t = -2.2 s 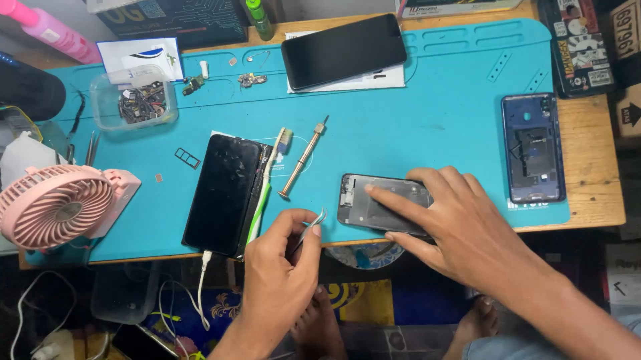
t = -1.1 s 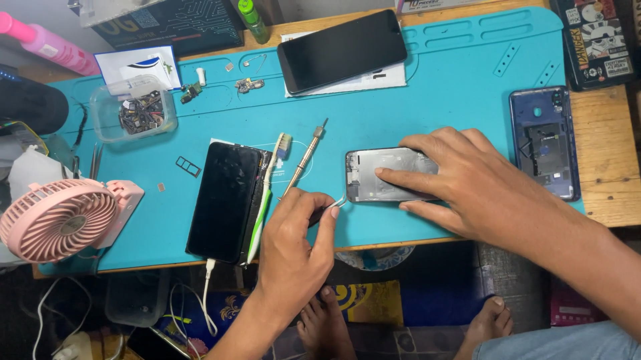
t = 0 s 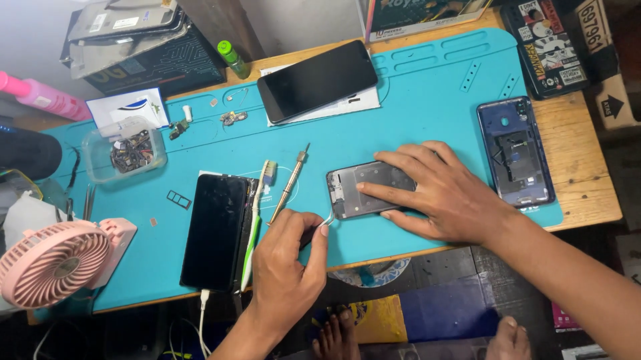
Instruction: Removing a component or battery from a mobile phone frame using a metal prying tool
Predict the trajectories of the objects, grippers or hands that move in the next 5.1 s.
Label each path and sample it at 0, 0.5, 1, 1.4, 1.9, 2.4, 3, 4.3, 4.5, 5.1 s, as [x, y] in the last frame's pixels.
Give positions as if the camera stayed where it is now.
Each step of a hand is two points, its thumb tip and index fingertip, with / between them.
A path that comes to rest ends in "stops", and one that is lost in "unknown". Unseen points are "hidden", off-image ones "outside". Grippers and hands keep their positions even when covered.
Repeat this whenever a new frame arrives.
gray phone frame with black rim: [386, 187] [384, 185] [390, 184] [395, 183] [392, 178] [390, 177] [390, 177] [396, 181] stops
curved metal tweezers (prying tool): [314, 231] [314, 229] [311, 232] [313, 225] [321, 227] [320, 227] [319, 225] [319, 229] [322, 228] [325, 226]
left hand: [322, 227]/[322, 229] [322, 225]/[323, 229] [319, 227]/[320, 231] [320, 217]/[319, 218] [330, 219]/[331, 222] [330, 222]/[330, 226] [329, 220]/[329, 223] [328, 224]/[328, 227] [333, 223]/[333, 225] [335, 221]/[335, 224]
right hand: [386, 214]/[359, 186] [386, 213]/[360, 186] [389, 214]/[367, 185] [392, 208]/[373, 186] [389, 203]/[374, 179] [389, 202]/[373, 175] [389, 201]/[372, 176] [388, 205]/[378, 180] [389, 207]/[380, 175] [394, 211]/[381, 182]

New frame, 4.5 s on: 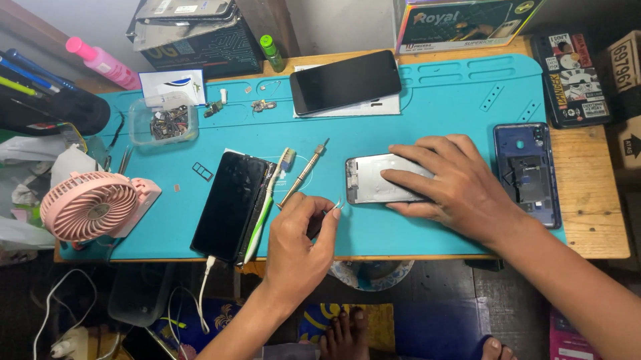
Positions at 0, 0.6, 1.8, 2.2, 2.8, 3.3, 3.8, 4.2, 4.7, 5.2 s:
gray phone frame with black rim: [403, 178] [402, 180] [403, 180] [405, 180] [404, 181] [402, 188] [401, 190] stops
curved metal tweezers (prying tool): [324, 215] [328, 214] [330, 206] [330, 208] [331, 205] [331, 202] [329, 206] [330, 201] [329, 192] [329, 189]
left hand: [336, 211]/[335, 214] [338, 211]/[337, 214] [340, 203]/[340, 202] [340, 205]/[340, 207] [339, 199]/[338, 202] [339, 197]/[338, 198] [338, 200]/[337, 205] [337, 195]/[337, 196] [338, 187]/[337, 190] [336, 183]/[334, 188]
right hand: [391, 206]/[386, 175] [395, 211]/[386, 180] [396, 212]/[387, 181] [395, 212]/[387, 181] [397, 211]/[385, 180] [396, 220]/[384, 187] [395, 220]/[385, 190] stops

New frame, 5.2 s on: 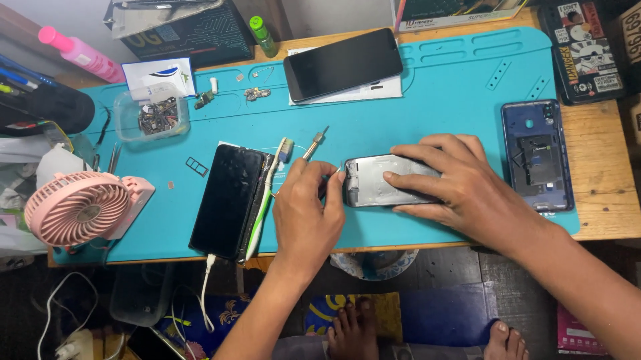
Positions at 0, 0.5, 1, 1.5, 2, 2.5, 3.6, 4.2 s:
curved metal tweezers (prying tool): [330, 180] [331, 175] [329, 177] [332, 176] [332, 174] [327, 180] [326, 189] [324, 198]
left hand: [338, 173]/[336, 178] [340, 168]/[337, 172] [339, 171]/[337, 178] [339, 171]/[339, 172] [340, 171]/[340, 172] [335, 174]/[337, 180] [336, 183]/[336, 187] [333, 192]/[334, 197]

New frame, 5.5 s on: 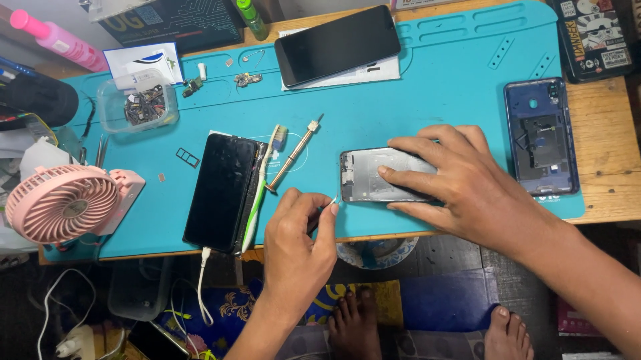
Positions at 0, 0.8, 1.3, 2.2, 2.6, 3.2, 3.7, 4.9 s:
gray phone frame with black rim: [402, 174] [402, 174] [400, 173] [400, 173] [400, 175] [402, 186] [402, 193] [404, 192]
right hand: [394, 209]/[383, 176] [395, 211]/[383, 176] [396, 208]/[382, 173] [397, 207]/[382, 173] [397, 209]/[383, 175] [393, 217]/[388, 182] [397, 222]/[392, 191] [395, 224]/[389, 187]

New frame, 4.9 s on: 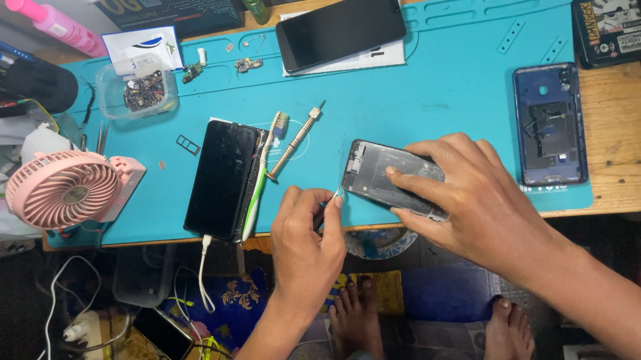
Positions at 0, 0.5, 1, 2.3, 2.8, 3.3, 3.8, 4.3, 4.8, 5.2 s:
gray phone frame with black rim: [406, 181] [404, 168] [405, 161] [398, 159] [405, 149] [405, 145] [408, 140] stops
curved metal tweezers (prying tool): [327, 204] [326, 188] [327, 195] [345, 152] [347, 150] [314, 175] [323, 177] [322, 164] [322, 162] [320, 158]
left hand: [335, 201]/[335, 200] [336, 184]/[335, 184] [336, 192]/[334, 193] [386, 196]/[357, 117] [384, 187]/[364, 128] [321, 170]/[330, 170] [336, 172]/[336, 171] [333, 159]/[334, 160] [332, 157]/[331, 158] [330, 154]/[330, 153]
right hand: [397, 214]/[391, 176] [404, 203]/[388, 167] [405, 198]/[388, 163] [402, 193]/[387, 150] [428, 145]/[427, 110] [410, 142]/[414, 113] [414, 138]/[421, 111] [412, 134]/[419, 108] [411, 137]/[417, 113] [412, 137]/[418, 114]

